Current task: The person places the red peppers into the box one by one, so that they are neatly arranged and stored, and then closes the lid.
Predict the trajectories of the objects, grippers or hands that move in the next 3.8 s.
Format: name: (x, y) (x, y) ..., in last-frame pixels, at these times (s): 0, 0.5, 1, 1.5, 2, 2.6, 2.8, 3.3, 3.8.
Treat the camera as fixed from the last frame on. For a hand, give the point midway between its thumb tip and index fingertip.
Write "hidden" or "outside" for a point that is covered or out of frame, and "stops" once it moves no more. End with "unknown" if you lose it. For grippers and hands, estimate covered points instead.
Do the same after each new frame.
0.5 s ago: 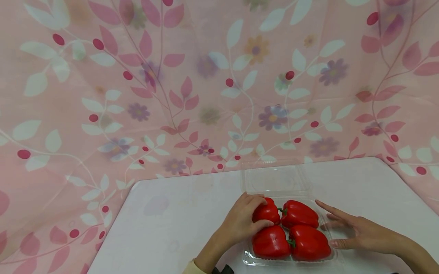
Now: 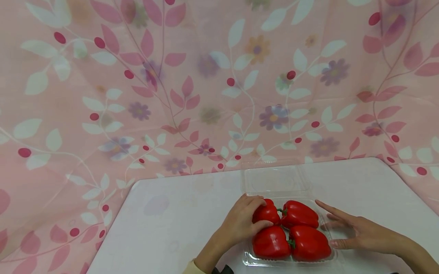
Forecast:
left hand: (268, 216) (268, 218) (266, 217) (254, 203) (242, 195) (239, 190) stops
right hand: (325, 222) (324, 222) (324, 222) (322, 221) (321, 211) (315, 190) (313, 184) (307, 178) (305, 179)

